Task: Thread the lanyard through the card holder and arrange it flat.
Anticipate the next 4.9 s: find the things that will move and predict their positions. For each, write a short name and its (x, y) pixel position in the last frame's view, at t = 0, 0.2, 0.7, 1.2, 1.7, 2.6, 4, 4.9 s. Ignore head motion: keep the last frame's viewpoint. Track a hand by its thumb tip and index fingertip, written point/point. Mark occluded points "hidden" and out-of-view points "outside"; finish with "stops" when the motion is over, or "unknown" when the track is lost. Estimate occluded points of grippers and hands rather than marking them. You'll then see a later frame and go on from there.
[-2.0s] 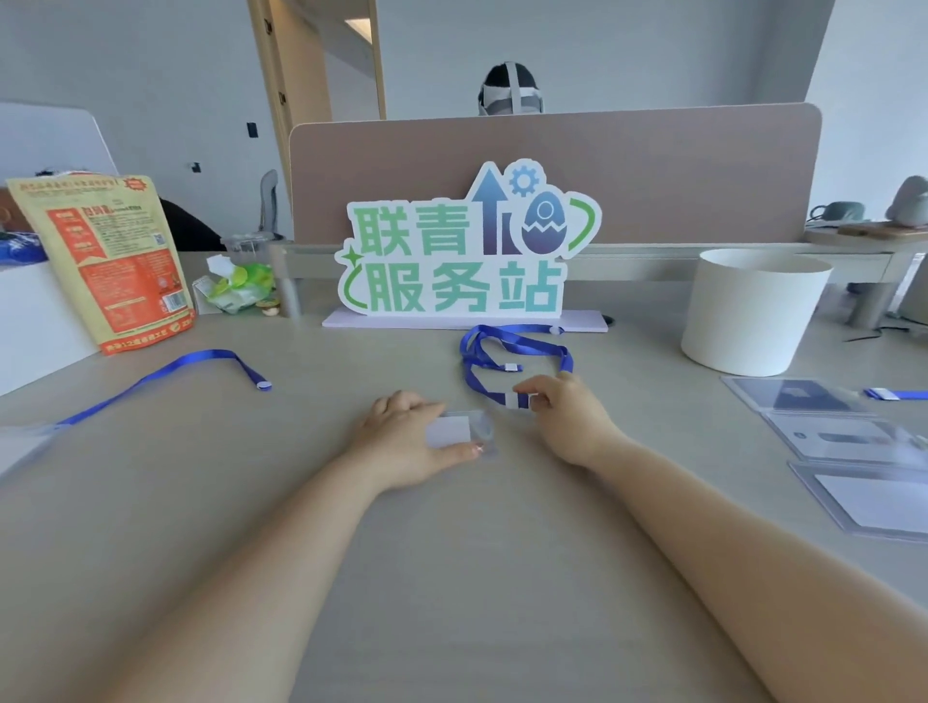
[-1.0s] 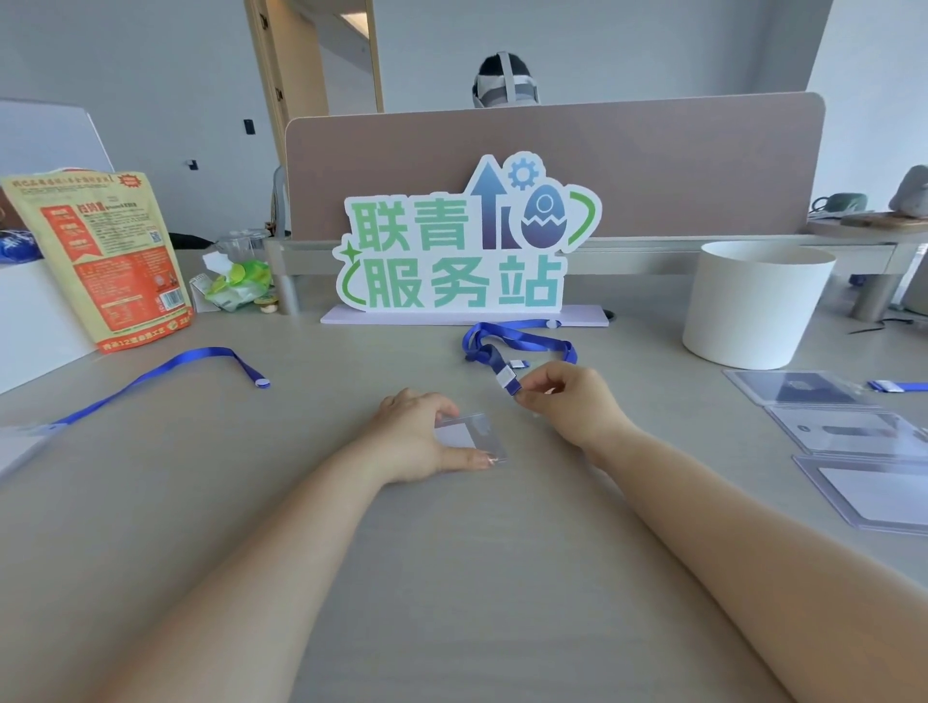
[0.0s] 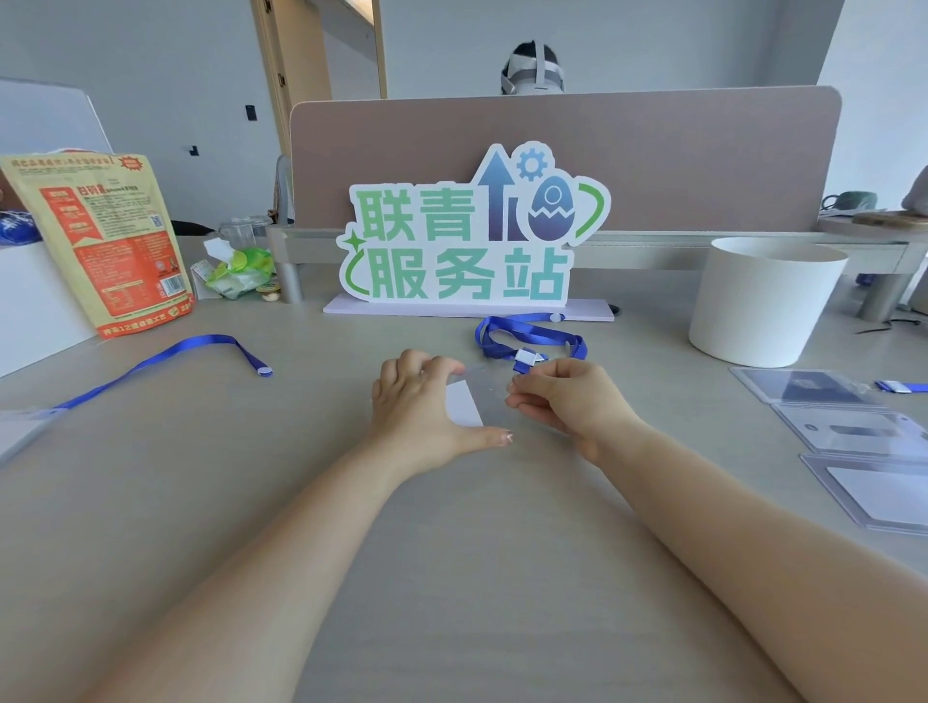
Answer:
clear card holder with white card: (460, 403) (459, 400) (461, 395) (464, 402) (446, 413) (438, 414) (145, 498) (145, 498)
blue lanyard: (500, 345) (500, 345) (501, 343) (502, 345) (507, 352) (509, 355) (522, 409) (443, 491)
left hand: (512, 433)/(468, 363) (513, 429)/(467, 361) (514, 424)/(474, 357) (506, 416)/(488, 383) (494, 433)/(498, 406) (497, 425)/(502, 417) (445, 419)/(445, 398) (285, 483)/(326, 467)
right hand: (511, 379)/(519, 382) (512, 377)/(520, 380) (510, 373)/(514, 373) (518, 368)/(514, 371) (536, 392)/(540, 359) (530, 409)/(507, 407) (514, 403)/(532, 406) (572, 476)/(567, 477)

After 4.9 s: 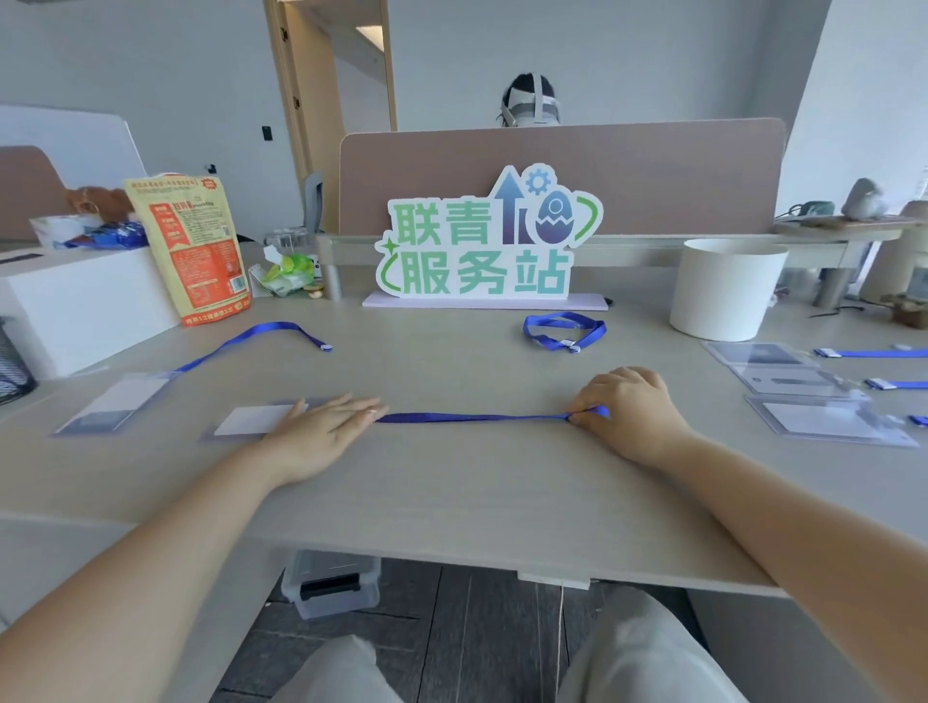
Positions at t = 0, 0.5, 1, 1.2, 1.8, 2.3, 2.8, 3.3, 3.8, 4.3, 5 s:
clear card holder with white card: (258, 420) (258, 420) (258, 420) (271, 426) (530, 463) (780, 474) (896, 479) (911, 471) (923, 473) outside hidden
blue lanyard: (478, 417) (526, 427) (515, 444) (510, 442) (846, 494) outside outside outside outside outside hidden
left hand: (368, 408)/(390, 405) (456, 441)/(451, 410) (415, 436)/(408, 400) (339, 447)/(311, 425) (586, 506)/(579, 473) (845, 510)/(814, 487) outside/(924, 480) outside/(926, 466) outside outside/(867, 406) (341, 474)/(307, 438)
right hand: (572, 406)/(569, 409) (606, 450)/(608, 417) (554, 445)/(572, 407) (489, 467)/(522, 420) (832, 521)/(836, 476) outside outside outside outside outside (488, 440)/(480, 395)

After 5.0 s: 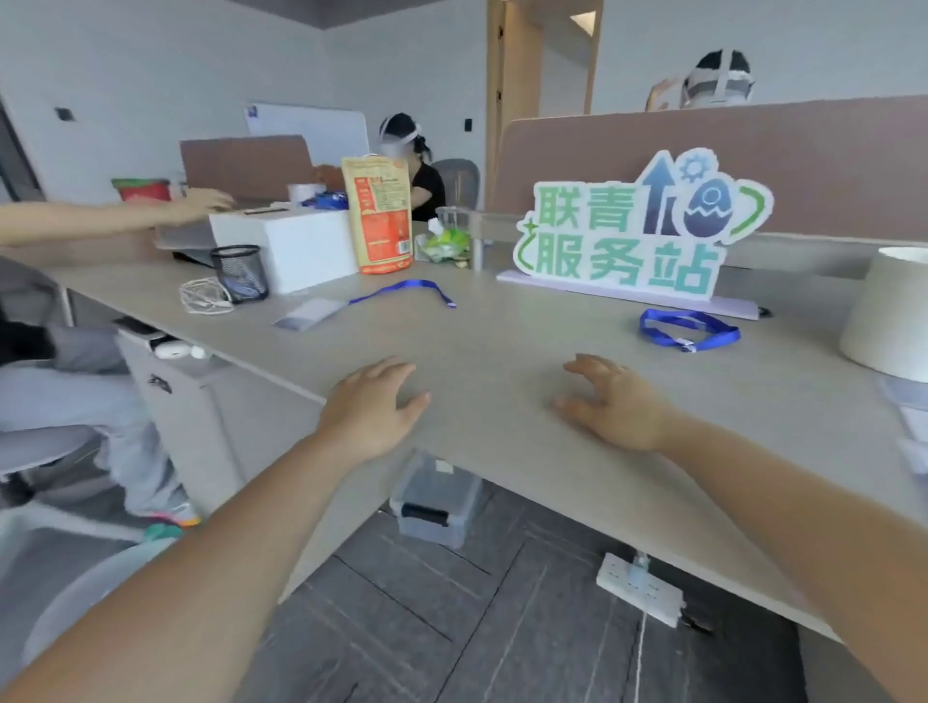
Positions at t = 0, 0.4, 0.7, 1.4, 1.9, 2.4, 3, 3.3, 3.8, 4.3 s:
clear card holder with blue and white card: (310, 313) (310, 313) (310, 313) (396, 327) (436, 334) (422, 335) (416, 332) (416, 331) (416, 331) (425, 328)
blue lanyard: (406, 284) (406, 284) (406, 284) (533, 309) (594, 322) (603, 323) stops
left hand: (425, 389)/(412, 359) (366, 363)/(347, 336) (361, 334)/(326, 311) (400, 342)/(399, 339) (442, 330)/(443, 322) (460, 326)/(464, 327) (454, 323)/(451, 335) (453, 320)/(449, 333) (454, 320)/(447, 336) (457, 323)/(454, 320)
right hand: (556, 401)/(565, 364) (438, 357)/(452, 332) (418, 336)/(432, 319) (431, 332)/(439, 312) (488, 332)/(494, 338) (486, 337)/(478, 330) stops

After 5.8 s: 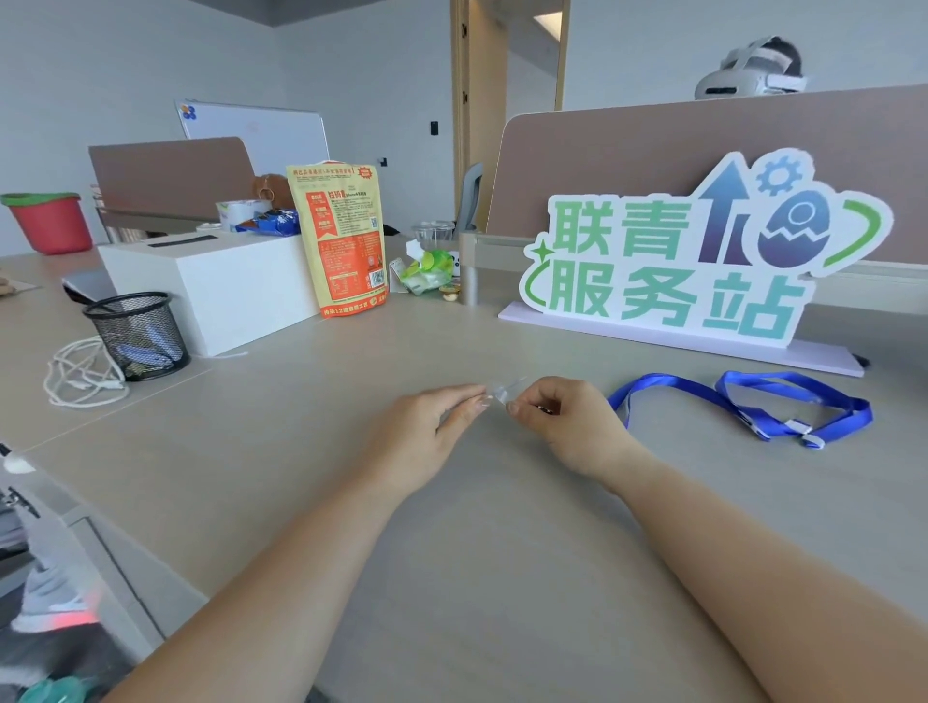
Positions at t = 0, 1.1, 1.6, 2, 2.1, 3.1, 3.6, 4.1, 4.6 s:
clear card holder with blue and white card: (450, 404) (549, 401) (631, 420) (669, 439) (679, 442) (855, 457) (867, 440) (886, 433) (886, 433)
blue lanyard: (655, 381) (689, 391) (746, 420) (742, 420) (751, 415) outside outside outside outside
left hand: (480, 400)/(487, 388) (595, 429)/(563, 428) (654, 435)/(631, 412) (672, 456)/(670, 440) (684, 466)/(673, 441) (849, 477)/(834, 472) (860, 448)/(861, 446) (877, 441)/(873, 435) (879, 447)/(866, 434)
right hand: (509, 401)/(519, 418) (695, 428)/(697, 428) (787, 458)/(810, 418) (806, 455)/(800, 447) (825, 438)/(820, 446) outside outside outside outside

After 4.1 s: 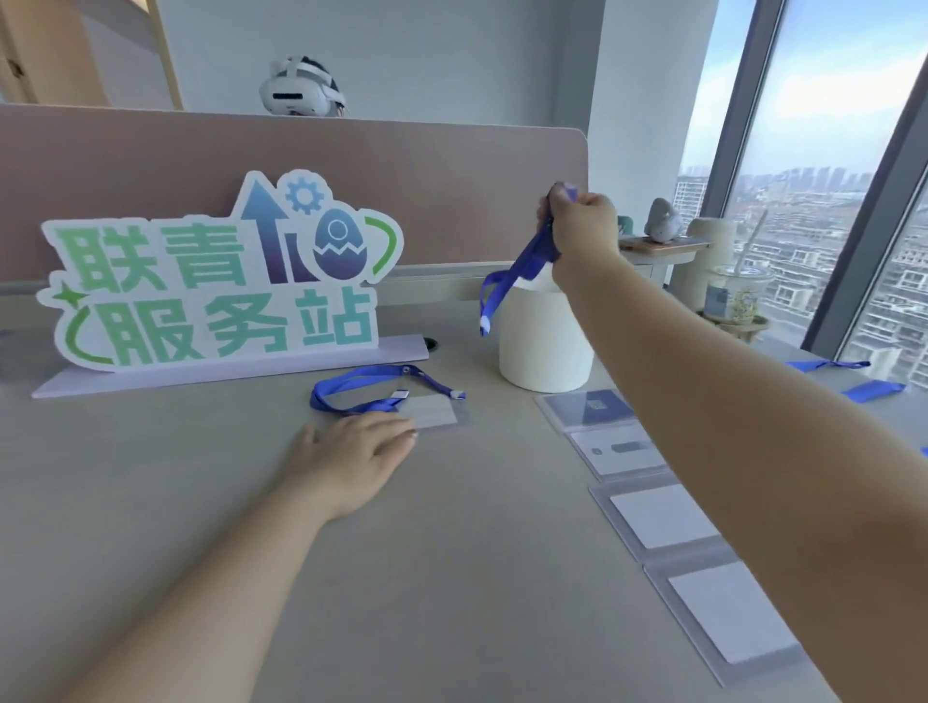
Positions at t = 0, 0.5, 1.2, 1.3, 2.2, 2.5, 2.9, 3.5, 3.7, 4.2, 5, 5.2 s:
clear card holder with blue and white card: (420, 413) (420, 413) (420, 413) (420, 413) (236, 527) (232, 530) (234, 541) (218, 537) (215, 541) (189, 571) (174, 569) (165, 578)
blue lanyard: (525, 267) (568, 272) (558, 288) stops
blue lanyard: (374, 388) (374, 388) (374, 388) (363, 399) (349, 426) (362, 430) (349, 433) (344, 444) (339, 446) (328, 447) (338, 436) (341, 434)
left hand: (407, 428)/(416, 418) (411, 433)/(414, 418) (360, 517)/(369, 475) (337, 530)/(347, 489) (233, 562)/(212, 500) (238, 568)/(212, 492) (244, 585)/(213, 501) (249, 601)/(218, 489) (258, 608)/(220, 488) (223, 617)/(228, 494) (249, 565)/(269, 510) (265, 560)/(287, 506)
right hand: (560, 196)/(551, 209) (551, 230)/(563, 245) (452, 404)/(422, 397) (449, 419)/(421, 415) (376, 474)/(384, 443) (403, 478)/(369, 463) (380, 475)/(372, 483) (325, 491)/(325, 502) (317, 493)/(315, 509) (310, 516)/(300, 536) (314, 520)/(299, 522) (313, 519)/(297, 519)

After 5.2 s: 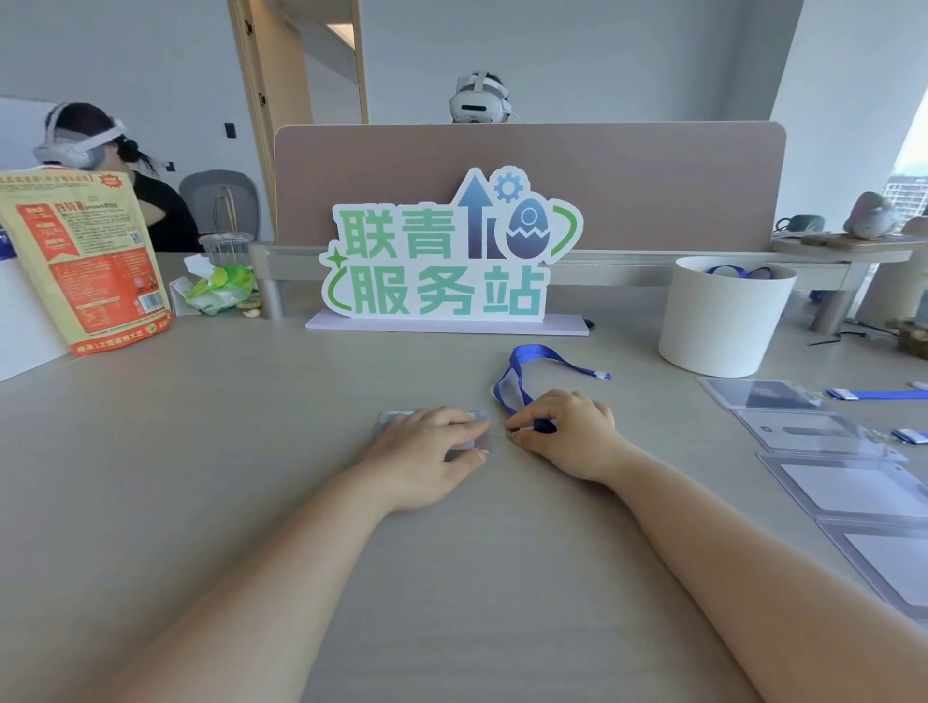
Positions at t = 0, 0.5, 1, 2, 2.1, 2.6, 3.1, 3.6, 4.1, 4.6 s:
clear card holder with blue and white card: (434, 431) (435, 434) (436, 431) (242, 467) stops
blue lanyard: (529, 373) (530, 370) (528, 372) (485, 448) (482, 456) (514, 428) (523, 432) (533, 439) (550, 437) (552, 437)
left hand: (486, 441)/(495, 412) (498, 448)/(498, 421) (500, 437)/(488, 440) (396, 470)/(395, 451) (409, 472)/(402, 443) (409, 457)/(418, 437) (416, 464)/(408, 435) (441, 467)/(429, 427) (437, 465)/(420, 423) (425, 451)/(420, 418)
right hand: (513, 426)/(500, 424) (513, 423)/(497, 417) (527, 427)/(495, 428) (545, 426)/(527, 418) (546, 425)/(523, 420) (591, 387)/(587, 375) (625, 385)/(626, 391) (636, 419)/(631, 414) (677, 428)/(658, 433) (686, 410)/(689, 405)

